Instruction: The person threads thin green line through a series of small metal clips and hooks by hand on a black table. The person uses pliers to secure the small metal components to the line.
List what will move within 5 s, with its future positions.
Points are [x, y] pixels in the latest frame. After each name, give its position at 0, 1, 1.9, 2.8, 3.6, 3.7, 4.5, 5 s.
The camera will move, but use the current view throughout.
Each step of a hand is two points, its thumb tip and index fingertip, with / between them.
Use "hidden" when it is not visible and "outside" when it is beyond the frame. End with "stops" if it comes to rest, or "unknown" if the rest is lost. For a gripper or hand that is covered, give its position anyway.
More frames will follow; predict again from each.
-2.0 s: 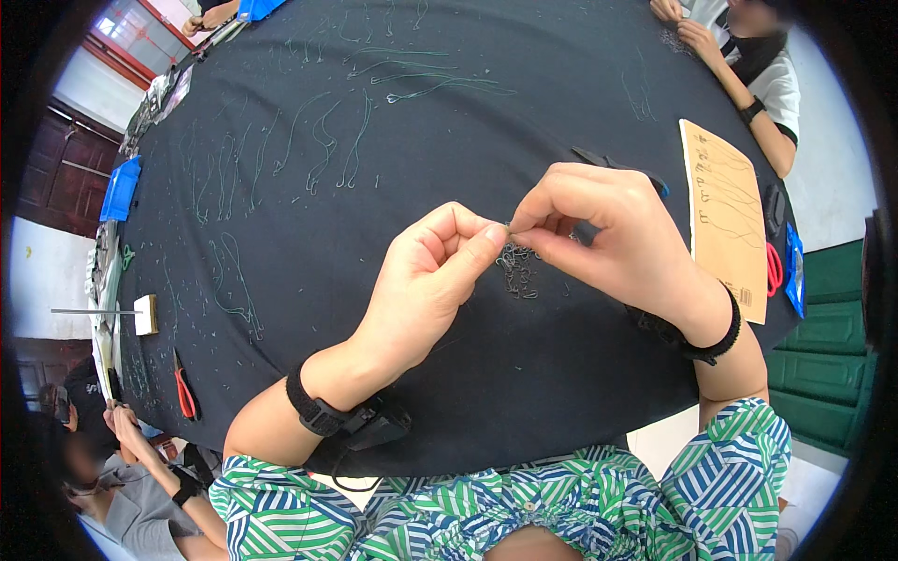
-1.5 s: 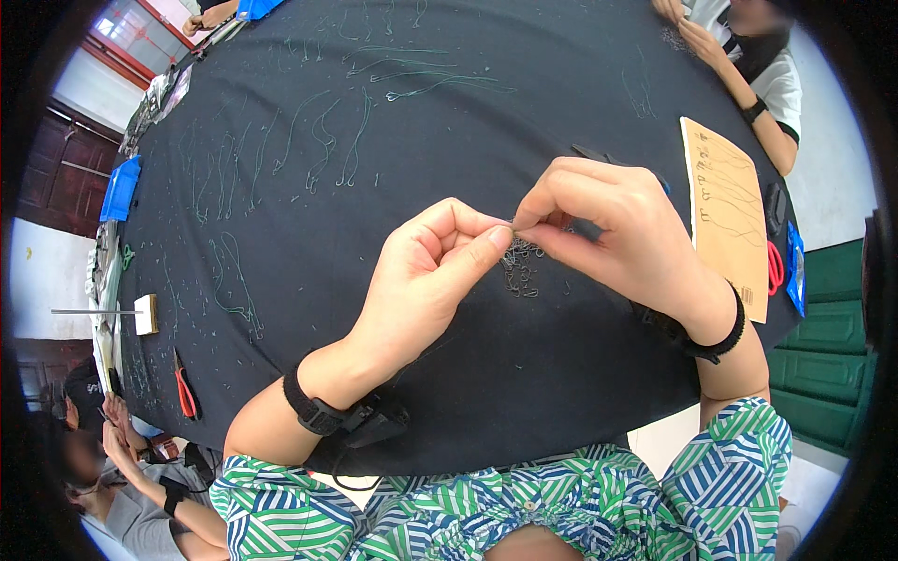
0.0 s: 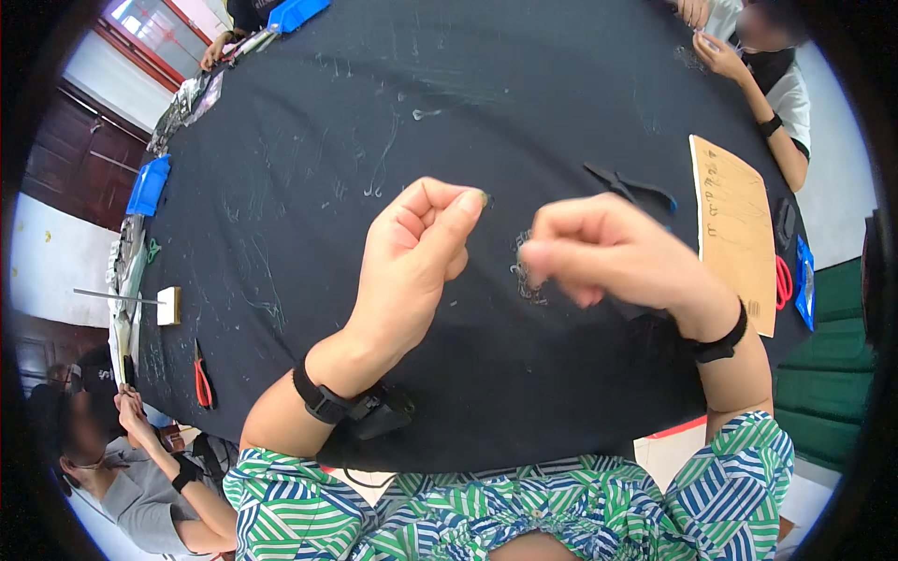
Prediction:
thin green line: [487, 201] [505, 218] [529, 218] [526, 232] [528, 235] [529, 236] [531, 244] [524, 236]
small metal hook: [485, 198] [502, 218] hidden hidden [524, 240] [525, 240] [527, 244] [516, 237]
left hand: [471, 198]/[480, 210] [489, 217]/[491, 217] [504, 250]/[507, 249] [502, 251]/[500, 249] [510, 248]/[512, 241] [510, 247]/[513, 240] [506, 251]/[514, 245] [497, 245]/[500, 247]
right hand: [527, 255]/[538, 286] [584, 172]/[571, 144] [553, 217]/[560, 209] [554, 241]/[557, 229] [551, 240]/[553, 230] [553, 240]/[555, 229] [553, 248]/[557, 238] [548, 236]/[557, 217]

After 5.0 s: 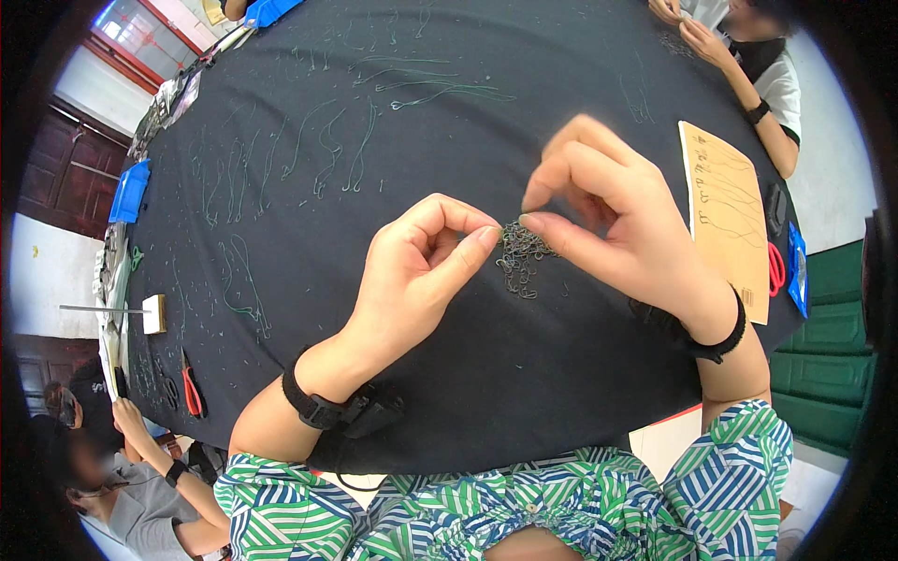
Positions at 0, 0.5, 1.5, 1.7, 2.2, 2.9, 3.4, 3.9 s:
thin green line: [511, 227] [504, 234] [502, 237] [505, 236] [509, 238] [505, 236] [507, 237] [492, 231]
left hand: [483, 238]/[486, 239] [485, 242]/[486, 240] [491, 243]/[480, 243] [492, 245]/[481, 244] [486, 246]/[484, 243] [488, 245]/[479, 238] [489, 250]/[482, 246] [478, 225]/[472, 225]
right hand: [536, 227]/[546, 206] [515, 254]/[524, 241] [519, 243]/[511, 224] [524, 240]/[522, 228] [530, 240]/[530, 233] [530, 240]/[530, 233] [525, 234]/[523, 236] [498, 257]/[507, 256]

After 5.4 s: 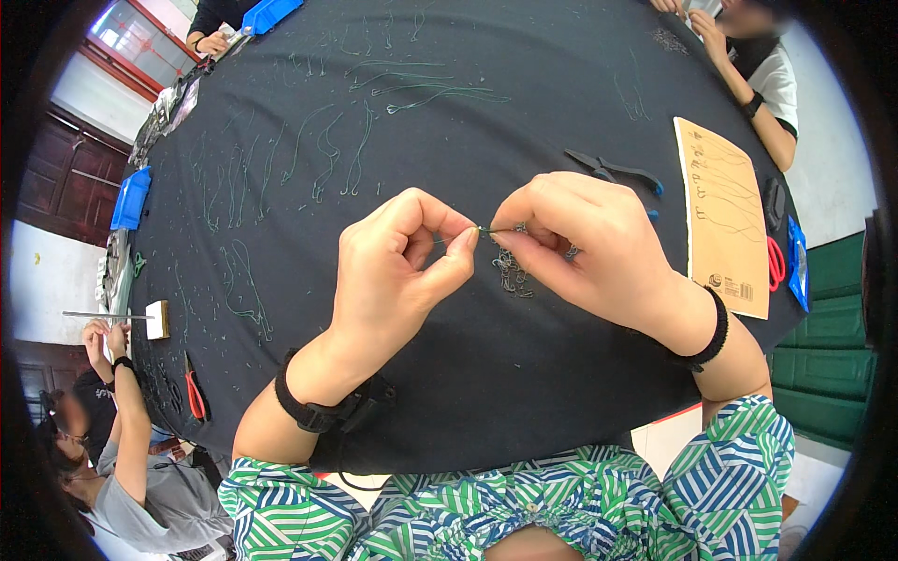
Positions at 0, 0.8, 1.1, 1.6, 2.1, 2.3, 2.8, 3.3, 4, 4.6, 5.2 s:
thin green line: [492, 230] [494, 233] [485, 232] [490, 238] [492, 232] [500, 213] [505, 234] [507, 250] [503, 230] [502, 236] [498, 242]
small metal hook: [481, 230] [488, 233] [480, 227] [487, 241] [484, 231] [476, 227] [502, 241] [504, 250] [498, 236] stops
left hand: [467, 243]/[452, 239] [473, 245]/[461, 239] [466, 243]/[452, 237] [472, 254]/[460, 248] [467, 244]/[453, 240] [464, 238]/[453, 235] [484, 252]/[479, 236] [486, 259]/[479, 247] [481, 243]/[478, 235] [482, 246]/[479, 235] [478, 246]/[474, 241]
right hand: [513, 238]/[513, 224] [516, 239]/[511, 229] [514, 246]/[528, 235] [515, 241]/[522, 231] [518, 238]/[517, 227] [533, 218]/[539, 209] [528, 237]/[534, 225] [527, 250]/[530, 243] [525, 228]/[534, 229] [515, 238]/[528, 236] [519, 247]/[521, 236]

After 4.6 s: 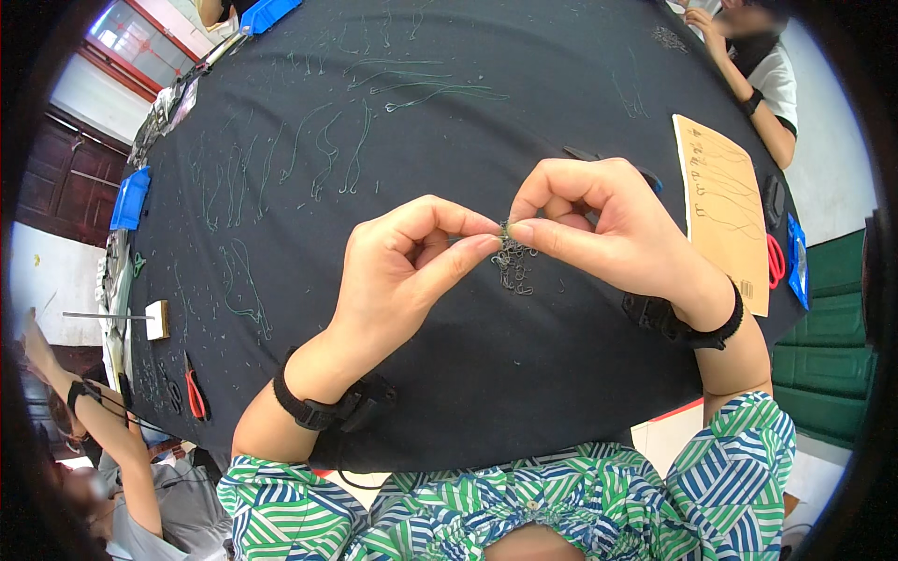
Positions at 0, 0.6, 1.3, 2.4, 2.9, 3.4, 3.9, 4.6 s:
thin green line: [505, 231] [500, 238] [492, 232] [495, 231] [490, 232] [476, 228] [493, 240] [481, 230]
small metal hook: [502, 236] [499, 238] [490, 228] [489, 232] [488, 233] [474, 220] [497, 245] [480, 220]
left hand: [485, 241]/[482, 231] [481, 242]/[477, 237] [473, 237]/[470, 230] [477, 242]/[466, 239] [471, 243]/[466, 239] [462, 227]/[451, 226] [466, 252]/[466, 249] [463, 231]/[456, 230]
right hand: [518, 233]/[530, 232] [522, 242]/[524, 232] [503, 250]/[500, 239] [512, 231]/[520, 230] [500, 230]/[508, 235] [497, 258]/[513, 257] [498, 230]/[502, 227] [503, 258]/[517, 246]

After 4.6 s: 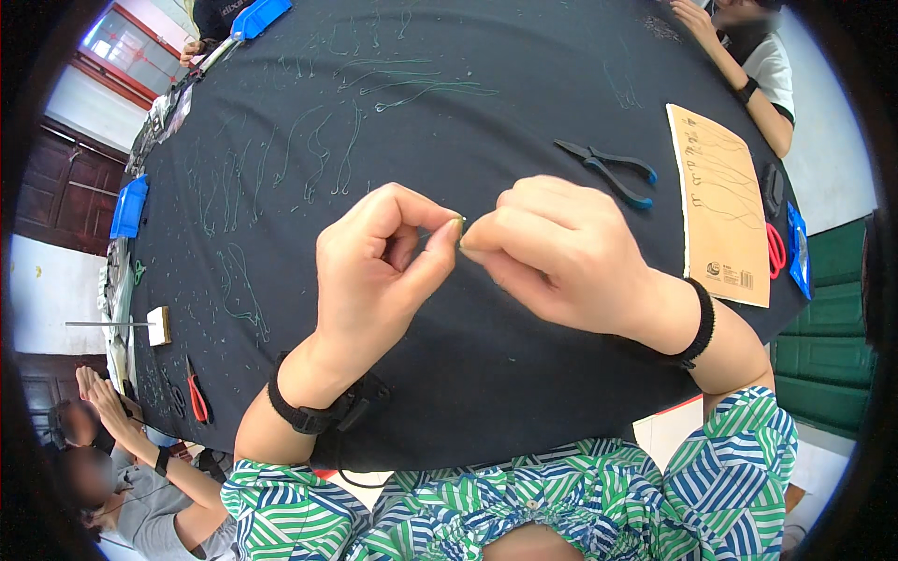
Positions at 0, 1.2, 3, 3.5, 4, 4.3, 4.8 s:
thin green line: [463, 229] [478, 229] [465, 229] [482, 224] [468, 230] [482, 224] [465, 227]
small metal hook: [463, 219] [479, 233] [463, 214] [483, 232] [466, 216] [483, 232] [465, 214]
left hand: [447, 230]/[439, 229] [460, 243]/[455, 241] [446, 228]/[443, 226] [465, 246]/[456, 243] [451, 231]/[447, 229] [467, 244]/[454, 245] [449, 227]/[446, 225]
right hand: [486, 256]/[499, 245] [486, 217]/[489, 213] [486, 265]/[496, 261] [491, 209]/[497, 200] [494, 269]/[503, 262] [496, 209]/[502, 197] [490, 265]/[499, 253]

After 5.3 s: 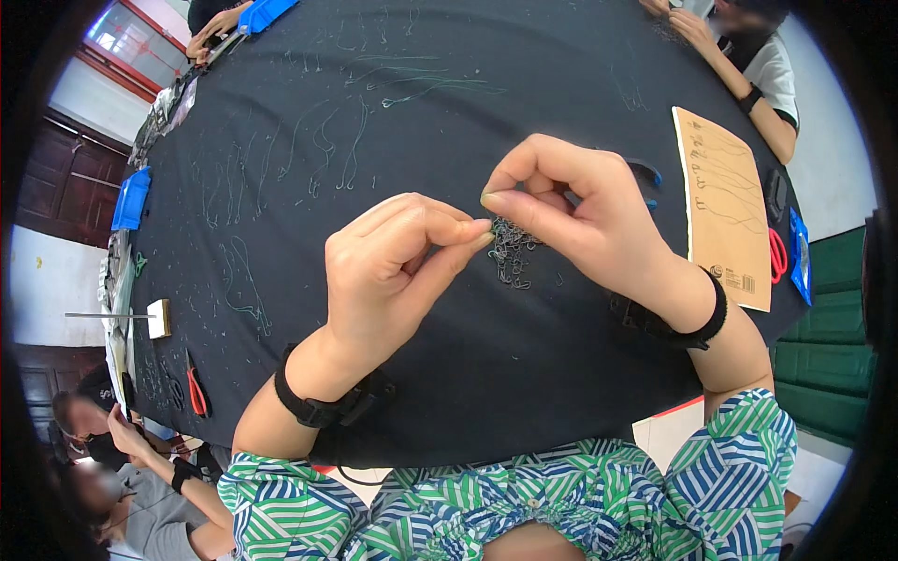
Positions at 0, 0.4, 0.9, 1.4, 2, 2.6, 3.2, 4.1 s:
thin green line: [491, 222] [479, 222] [492, 219] [478, 224] [428, 182] [479, 217] [482, 221] [463, 205]
small metal hook: [492, 229] [479, 212] [494, 229] [478, 222] [427, 177] [478, 214] [480, 217] [463, 203]
left hand: [470, 237]/[470, 230] [461, 222]/[460, 219] [475, 238]/[471, 235] [458, 228]/[454, 225] [406, 178]/[423, 186] [458, 225]/[457, 220] [461, 227]/[457, 222] [452, 212]/[447, 213]
right hand: [504, 205]/[510, 196] [498, 250]/[513, 239] [511, 206]/[510, 194] [482, 242]/[491, 245] [469, 344]/[460, 338] [491, 244]/[502, 229] [500, 238]/[506, 227] [557, 207]/[565, 191]

